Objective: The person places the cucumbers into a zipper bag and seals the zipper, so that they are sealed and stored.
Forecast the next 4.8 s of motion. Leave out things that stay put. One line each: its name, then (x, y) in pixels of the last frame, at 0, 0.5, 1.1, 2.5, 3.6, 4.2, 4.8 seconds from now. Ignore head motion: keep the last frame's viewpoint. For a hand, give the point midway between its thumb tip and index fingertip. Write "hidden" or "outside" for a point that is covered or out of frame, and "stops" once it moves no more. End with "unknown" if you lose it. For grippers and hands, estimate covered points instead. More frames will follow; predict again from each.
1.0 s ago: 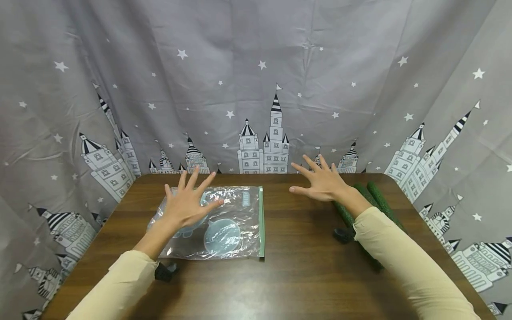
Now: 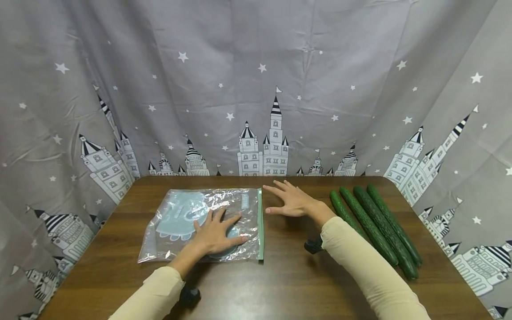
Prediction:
right hand: (255, 197) (252, 203) (248, 207) (247, 207) unknown

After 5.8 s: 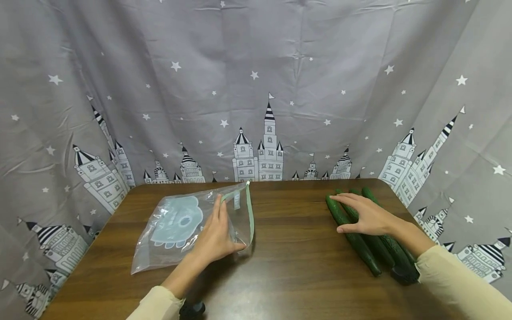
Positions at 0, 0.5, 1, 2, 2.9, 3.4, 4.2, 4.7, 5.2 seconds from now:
clear zipper bag: (197, 227) (192, 227) (191, 228) (189, 227) (189, 228) (195, 225) (198, 221) (205, 217) (207, 217)
green cucumber: (352, 237) (352, 237) (349, 234) (349, 221) (337, 197) (303, 184) (258, 184) (237, 187) (230, 195)
left hand: (226, 222) (221, 221) (220, 221) (219, 221) (220, 223) (221, 216) (224, 210) (230, 209) (232, 211)
right hand: (323, 212) (349, 240) (350, 251) (360, 230) (352, 197) (319, 178) (268, 173) (246, 178) (238, 182)

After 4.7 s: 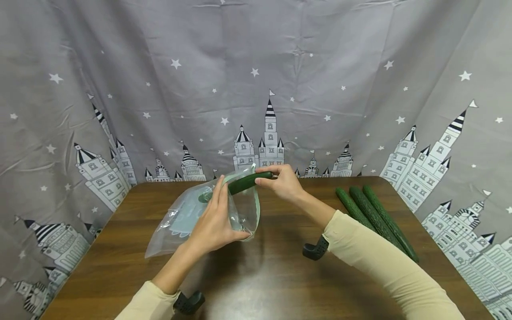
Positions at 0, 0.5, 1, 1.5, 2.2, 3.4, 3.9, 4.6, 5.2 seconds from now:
green cucumber: (237, 186) (230, 193) (211, 207) (220, 223) stops
left hand: (230, 208) (232, 210) (228, 207) (231, 208) (234, 209) (235, 229) stops
right hand: (246, 176) (238, 181) (229, 188) (238, 194) (284, 189) (340, 202) (360, 220) (363, 244) (366, 241)

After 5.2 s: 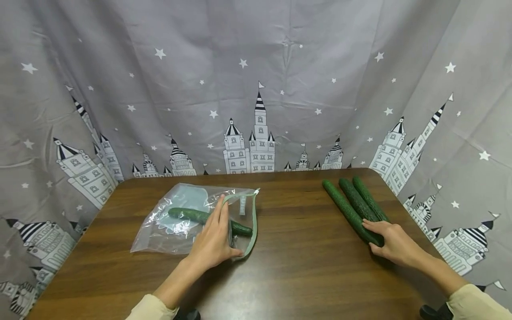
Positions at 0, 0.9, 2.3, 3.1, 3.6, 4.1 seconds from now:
green cucumber: (352, 216) (359, 196) (314, 192) (266, 206) (245, 206) (229, 205)
right hand: (355, 232) (370, 201) (343, 189) (286, 202) (266, 201) (246, 202)

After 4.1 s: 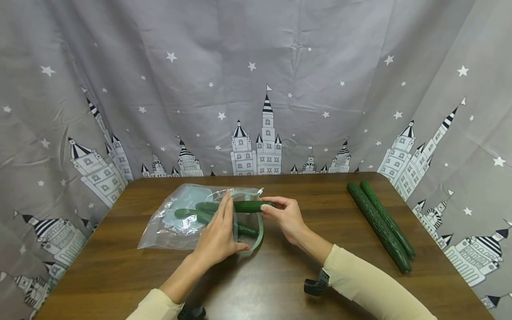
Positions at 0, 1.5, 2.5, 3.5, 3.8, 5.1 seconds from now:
green cucumber: (235, 206) (216, 209) stops
right hand: (252, 203) (235, 215) (270, 211) (320, 215) (333, 217) (374, 242)

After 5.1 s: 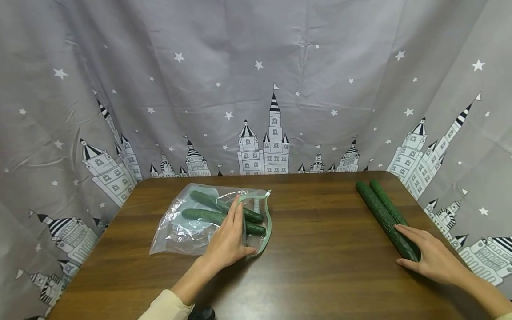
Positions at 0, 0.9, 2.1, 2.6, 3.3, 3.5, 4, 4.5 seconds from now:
dark green cucumber: (389, 223) (387, 216) (351, 205) (326, 209) (319, 217) (302, 218) (276, 214) (247, 211)
right hand: (384, 242) (394, 232) (366, 212) (345, 213) (340, 219) (323, 218) (288, 212) (261, 210)

